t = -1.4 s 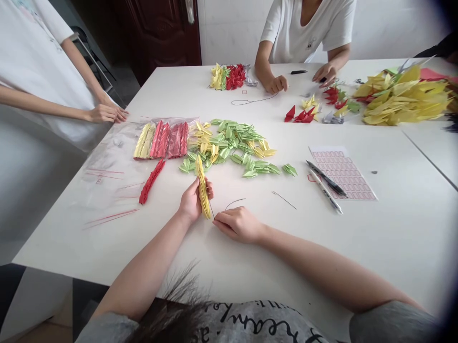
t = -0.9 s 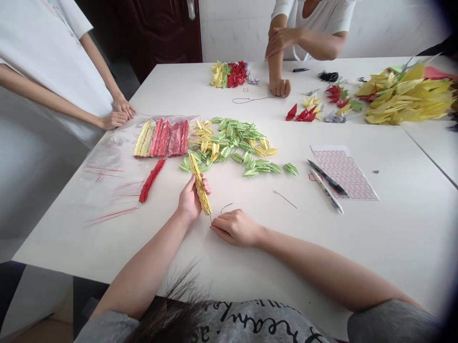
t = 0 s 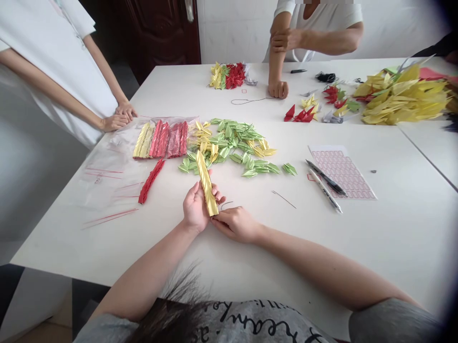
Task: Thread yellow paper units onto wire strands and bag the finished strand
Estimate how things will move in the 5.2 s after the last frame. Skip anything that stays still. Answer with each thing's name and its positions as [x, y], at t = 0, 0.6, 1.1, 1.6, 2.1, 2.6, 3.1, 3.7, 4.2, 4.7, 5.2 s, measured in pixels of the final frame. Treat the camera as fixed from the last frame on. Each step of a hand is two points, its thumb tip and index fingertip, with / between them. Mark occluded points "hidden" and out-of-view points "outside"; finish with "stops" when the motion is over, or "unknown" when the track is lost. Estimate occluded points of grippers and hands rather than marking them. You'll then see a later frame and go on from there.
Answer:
tight yellow paper strand: [207, 184] [215, 179] [226, 189] [212, 180] [222, 187] [229, 194] [231, 197] [229, 198] [229, 197] [229, 200] [232, 205]
left hand: [201, 179]/[213, 172] [197, 176]/[219, 175] [210, 178]/[233, 191] [199, 173]/[217, 181] [212, 182]/[232, 188] [224, 188]/[231, 203] [230, 194]/[236, 201] [232, 199]/[235, 199] [231, 195]/[233, 201] [230, 193]/[241, 201] [231, 196]/[243, 204]
right hand: [214, 221]/[220, 228] [213, 225]/[214, 230] [224, 204]/[222, 206] [219, 222]/[217, 224] [225, 202]/[223, 204] [238, 180]/[239, 184] [237, 180]/[240, 184] [237, 180]/[240, 183] [246, 178]/[246, 179] [237, 185]/[236, 192] [236, 188]/[235, 196]

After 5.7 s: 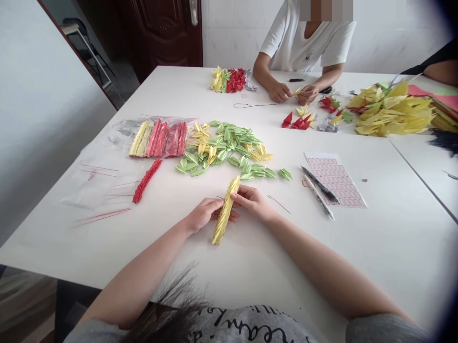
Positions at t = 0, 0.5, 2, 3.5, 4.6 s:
tight yellow paper strand: [226, 210] [226, 210] [225, 203] [226, 194] [222, 191]
left hand: [228, 199]/[237, 208] [229, 196]/[237, 208] [232, 198]/[237, 203] [203, 195]/[206, 191] [197, 193]/[204, 178]
right hand: [231, 194]/[229, 200] [231, 195]/[228, 199] [233, 189]/[232, 195] [244, 198]/[241, 191] [245, 196]/[243, 185]

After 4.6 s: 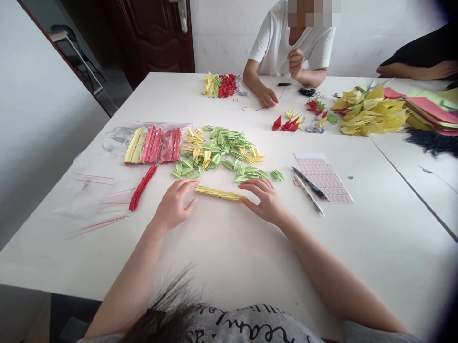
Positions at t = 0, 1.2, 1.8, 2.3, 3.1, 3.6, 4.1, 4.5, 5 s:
clear zip bag: hidden hidden hidden [94, 197] [85, 195] [169, 165] [221, 202] [218, 206] [215, 204]
left hand: [194, 197]/[200, 183] [100, 183]/[89, 179] [100, 197]/[81, 202] [107, 195]/[90, 202] [80, 201]/[82, 206] [168, 186]/[175, 175] [218, 210]/[219, 211] [209, 201]/[207, 203] [231, 217]/[223, 220]
right hand: [240, 198]/[238, 188] [233, 205]/[227, 197] [236, 204]/[229, 200] [237, 204]/[230, 202] [237, 204]/[232, 203] [241, 195]/[225, 200] [237, 194]/[233, 201] [234, 201]/[232, 210] [225, 208]/[235, 214]

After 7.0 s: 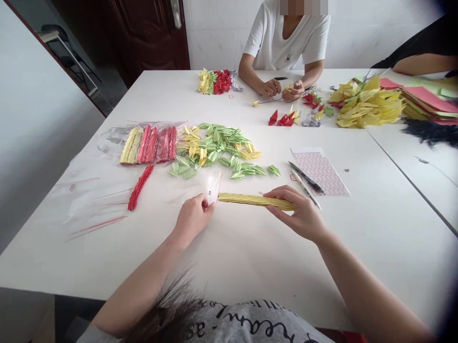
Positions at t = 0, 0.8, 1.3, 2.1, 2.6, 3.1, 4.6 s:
tight yellow paper strand: [256, 200] [236, 209] [221, 216] [207, 214] [210, 213] [219, 207] [223, 208]
clear zip bag: [197, 192] [212, 211] [212, 218] [211, 220] [218, 218] [226, 214] [225, 218]
left hand: [213, 204]/[206, 211] [237, 232]/[230, 239] [240, 234]/[235, 241] [244, 241]/[238, 242] [245, 243]/[246, 241] [242, 233]/[253, 215] [232, 223]/[222, 191]
right hand: [268, 205]/[265, 198] [247, 215]/[249, 208] [239, 218]/[240, 211] [237, 214]/[233, 211] [245, 210]/[239, 208] [258, 205]/[254, 204] [244, 239]/[237, 240]

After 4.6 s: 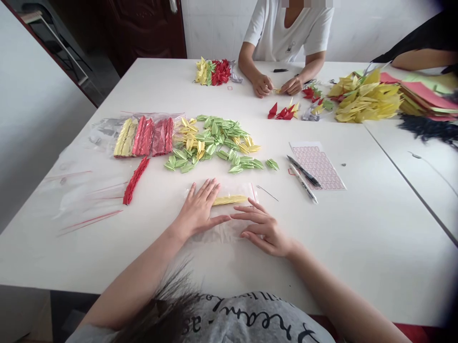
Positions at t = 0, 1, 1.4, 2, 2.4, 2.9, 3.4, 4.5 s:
tight yellow paper strand: [220, 201] [220, 200] [219, 198] [217, 200] [210, 202] [208, 201] [210, 199] [206, 202]
left hand: [230, 217]/[220, 184] [224, 205]/[222, 185] [225, 204]/[223, 186] [236, 212]/[232, 189] [237, 214]/[231, 189] [236, 210]/[231, 187] [205, 206]/[203, 185] [206, 219]/[204, 194]
right hand: [242, 231]/[235, 233] [264, 201]/[260, 196] [251, 207]/[257, 215] [252, 202]/[253, 206] [249, 202]/[249, 210] [250, 201]/[249, 205] [238, 198]/[238, 179] [206, 216]/[203, 193]

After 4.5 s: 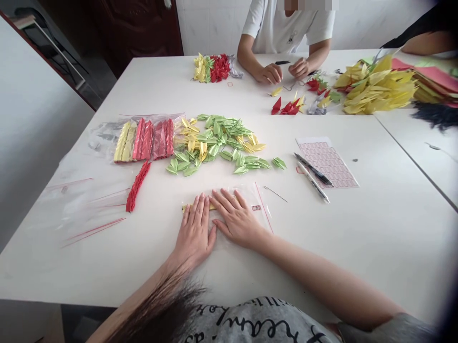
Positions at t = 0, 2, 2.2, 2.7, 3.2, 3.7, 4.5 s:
tight yellow paper strand: [211, 207] [157, 200] stops
clear zip bag: [226, 209] [167, 200] stops
loose yellow paper strand: [250, 143] [250, 143] [248, 140] [259, 135] [281, 105] [283, 97] [263, 153]
left hand: [212, 224]/[209, 199] [227, 219]/[231, 196] [241, 222]/[243, 200] [240, 220]/[241, 198] [239, 220]/[241, 198] [235, 213]/[238, 194] [261, 150]/[251, 158]

